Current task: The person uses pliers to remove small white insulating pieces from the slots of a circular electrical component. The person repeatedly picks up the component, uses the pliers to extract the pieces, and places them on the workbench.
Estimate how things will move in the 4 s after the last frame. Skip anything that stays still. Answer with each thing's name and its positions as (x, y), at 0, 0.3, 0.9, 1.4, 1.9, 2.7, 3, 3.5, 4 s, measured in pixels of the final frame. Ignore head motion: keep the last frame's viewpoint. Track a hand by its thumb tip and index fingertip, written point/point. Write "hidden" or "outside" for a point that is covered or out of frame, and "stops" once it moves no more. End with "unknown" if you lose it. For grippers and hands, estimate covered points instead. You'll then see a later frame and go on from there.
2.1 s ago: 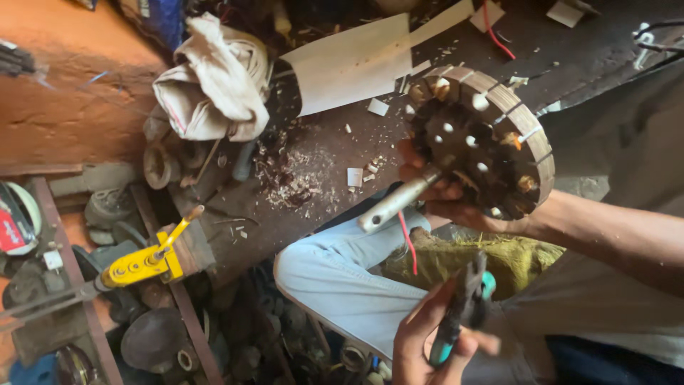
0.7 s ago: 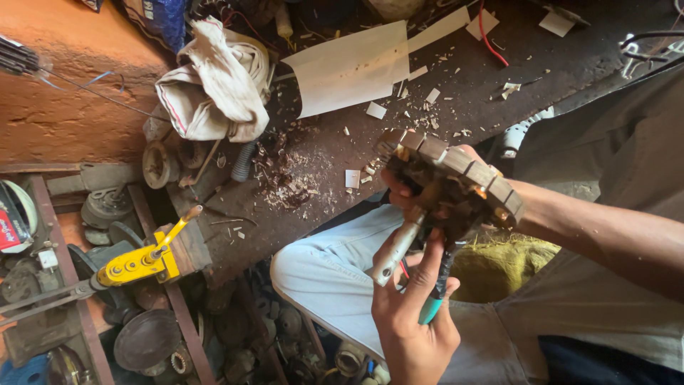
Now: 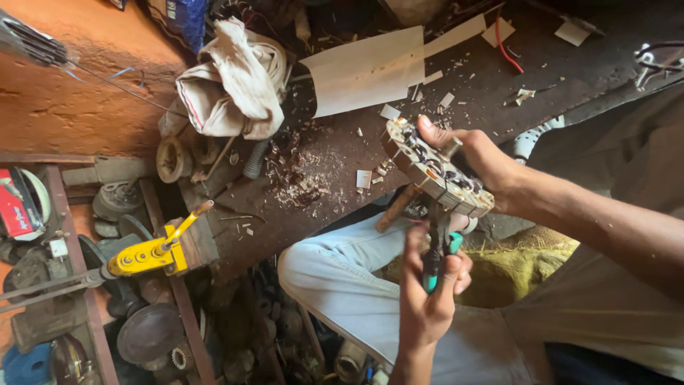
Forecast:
round slotted metal motor stator: (438, 171) (455, 151) (456, 123) (454, 102) (457, 100) (470, 108) (469, 106) stops
teal-handled pliers: (438, 246) (425, 292) (415, 270) (409, 203) (417, 184) (462, 201) (476, 198) (459, 195) (466, 198)
left hand: (459, 261)/(447, 236) (434, 316)/(465, 298) (440, 301)/(431, 243) (406, 239)/(391, 177) (444, 204)/(395, 165) (469, 238)/(467, 215) (495, 249)/(492, 225) (467, 224)/(448, 195) (468, 236)/(456, 207)
right hand: (425, 122)/(419, 164) (441, 142)/(420, 163) (459, 84)/(472, 76) (456, 62)/(472, 71) (449, 76)/(479, 69) (455, 88)/(479, 74) (456, 92)/(481, 81) (446, 84)/(474, 70) (445, 80)/(478, 63)

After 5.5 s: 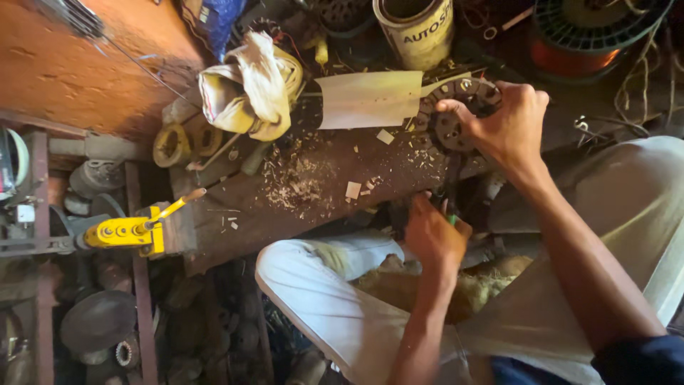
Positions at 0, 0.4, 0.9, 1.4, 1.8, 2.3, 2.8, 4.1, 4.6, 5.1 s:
round slotted metal motor stator: (462, 118) (466, 137) (473, 139) (466, 138) (457, 128) (460, 129) (469, 127) (443, 141) (408, 141) (407, 151)
teal-handled pliers: (450, 192) (463, 217) (466, 218) (454, 213) (444, 203) (447, 209) (474, 193) (443, 206) (410, 205) (304, 203)
left hand: (457, 222)/(427, 199) (465, 251)/(461, 231) (478, 262)/(475, 244) (451, 248)/(446, 242) (439, 242)/(429, 235) (450, 251)/(446, 231) (483, 238)/(488, 223) (440, 222)/(443, 217) (427, 227)/(424, 222) (296, 221)/(283, 213)
right hand: (439, 107)/(470, 100) (447, 126)/(465, 100) (458, 125)/(480, 100) (457, 88)/(472, 83) (441, 75)/(477, 98) (447, 75)/(465, 94) (461, 68)/(482, 108) (420, 97)/(455, 100) (371, 107)/(416, 96) (374, 114)/(390, 100)

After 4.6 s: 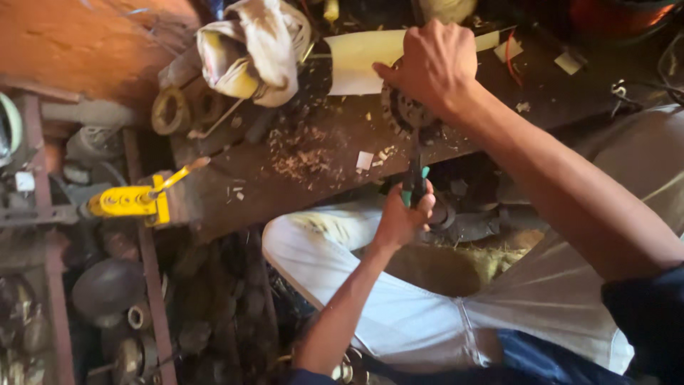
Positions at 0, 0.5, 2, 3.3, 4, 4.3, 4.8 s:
round slotted metal motor stator: (415, 107) (413, 118) (458, 81) (443, 89) (442, 76) (442, 85) (459, 75)
teal-handled pliers: (415, 176) (303, 174) (447, 173) (398, 163) (402, 153) (408, 169) (337, 170)
left hand: (431, 199)/(429, 194) (296, 193)/(282, 184) (440, 180)/(462, 162) (377, 169)/(381, 145) (378, 164)/(367, 129) (410, 185)/(402, 169) (350, 171)/(343, 154)
right hand: (375, 69)/(425, 56) (379, 77)/(396, 61) (463, 18)/(477, 37) (441, 50)/(464, 46) (445, 36)/(462, 55) (440, 43)/(459, 62) (469, 25)/(471, 33)

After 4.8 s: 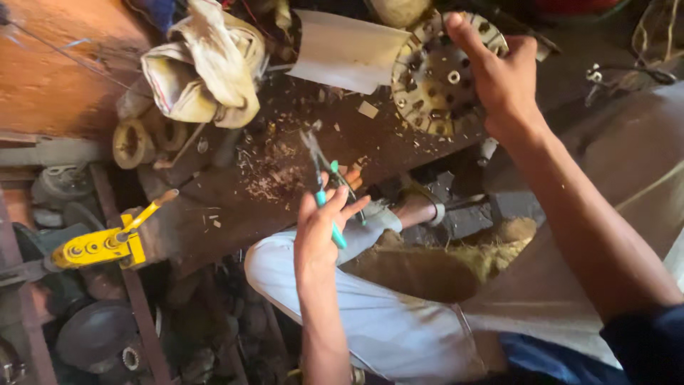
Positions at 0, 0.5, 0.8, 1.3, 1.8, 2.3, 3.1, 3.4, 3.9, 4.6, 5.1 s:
round slotted metal motor stator: (447, 75) (441, 77) (442, 78) (431, 100) (428, 75) (430, 65) (427, 76) (417, 90) (420, 85) (449, 87) (474, 75)
teal-handled pliers: (327, 184) (388, 187) (426, 180) (426, 195) (393, 163) (396, 154) (393, 155) (393, 178) (389, 160) (392, 169) (320, 144)
left hand: (341, 185)/(332, 166) (390, 197)/(400, 174) (420, 194)/(438, 170) (432, 188)/(451, 177) (387, 183)/(380, 146) (368, 182)/(357, 124) (384, 176)/(377, 138) (410, 188)/(399, 160) (386, 184)/(368, 134) (392, 194)/(378, 165) (344, 152)/(340, 138)
right hand: (452, 22)/(455, 29) (448, 30)/(452, 32) (447, 29)/(450, 33) (416, 67)/(440, 64) (415, 56)/(469, 41) (430, 46)/(457, 55) (428, 56)/(455, 64) (412, 67)/(470, 61) (418, 65)/(435, 70) (444, 44)/(478, 65) (538, 2)/(533, 42)

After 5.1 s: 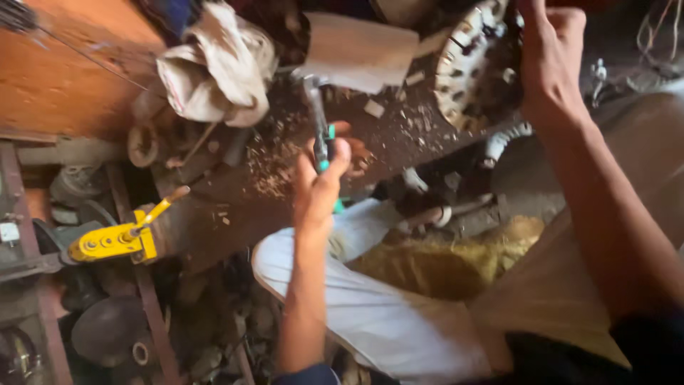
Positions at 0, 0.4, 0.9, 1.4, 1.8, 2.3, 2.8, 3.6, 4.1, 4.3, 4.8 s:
round slotted metal motor stator: (478, 66) (468, 63) (452, 73) (451, 68) (437, 84) (441, 81) (448, 64) (429, 72) (437, 65) (436, 70) (450, 55)
teal-handled pliers: (323, 139) (301, 155) (349, 175) (411, 167) (405, 180) (401, 168) (384, 146) (341, 108) (380, 142) (382, 161) (305, 128)
left hand: (346, 147)/(343, 133) (300, 172)/(291, 146) (356, 188)/(361, 177) (417, 169)/(427, 175) (414, 175)/(421, 182) (404, 187)/(399, 168) (380, 169)/(373, 129) (328, 118)/(341, 91) (357, 159)/(358, 120) (392, 164)/(386, 157) (308, 157)/(284, 109)
right hand: outside/(537, 32) outside/(483, 38) (466, 14)/(469, 52) (462, 17)/(464, 54) (431, 43)/(455, 54) (418, 71)/(440, 53) (439, 36)/(459, 31) (428, 39)/(433, 44) (423, 43)/(438, 42) (424, 43)/(433, 43) (448, 23)/(457, 32)

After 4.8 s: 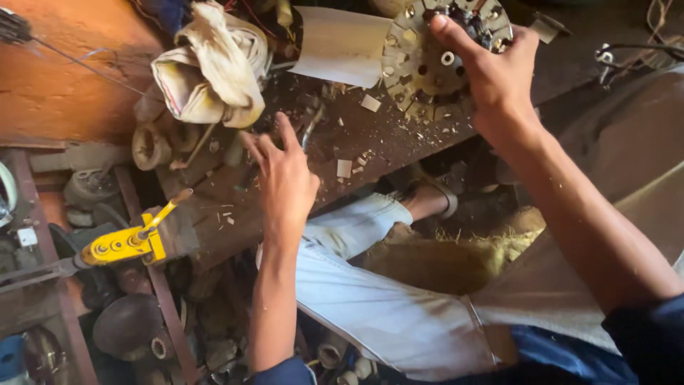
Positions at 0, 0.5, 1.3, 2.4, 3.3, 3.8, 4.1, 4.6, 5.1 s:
round slotted metal motor stator: (447, 58) (440, 64) (451, 50) (456, 55) (442, 58) (460, 43) (452, 49) (438, 57) (464, 26)
teal-handled pliers: (306, 133) (394, 177) (379, 142) (408, 147) (397, 167) (305, 131) (395, 178) (429, 175) (375, 124)
left hand: (310, 160)/(284, 114) (402, 190)/(408, 171) (368, 143)/(372, 120) (417, 159)/(406, 152) (408, 151)/(405, 140) (310, 156)/(291, 111) (403, 176)/(412, 158) (434, 176)/(447, 163) (382, 130)/(386, 110)
right hand: (442, 27)/(453, 34) (429, 42)/(446, 40) (452, 24)/(477, 29) (453, 27)/(458, 31) (447, 26)/(448, 38) (467, 11)/(478, 21) (458, 21)/(466, 30) (439, 38)/(455, 38) (481, 5)/(488, 18)

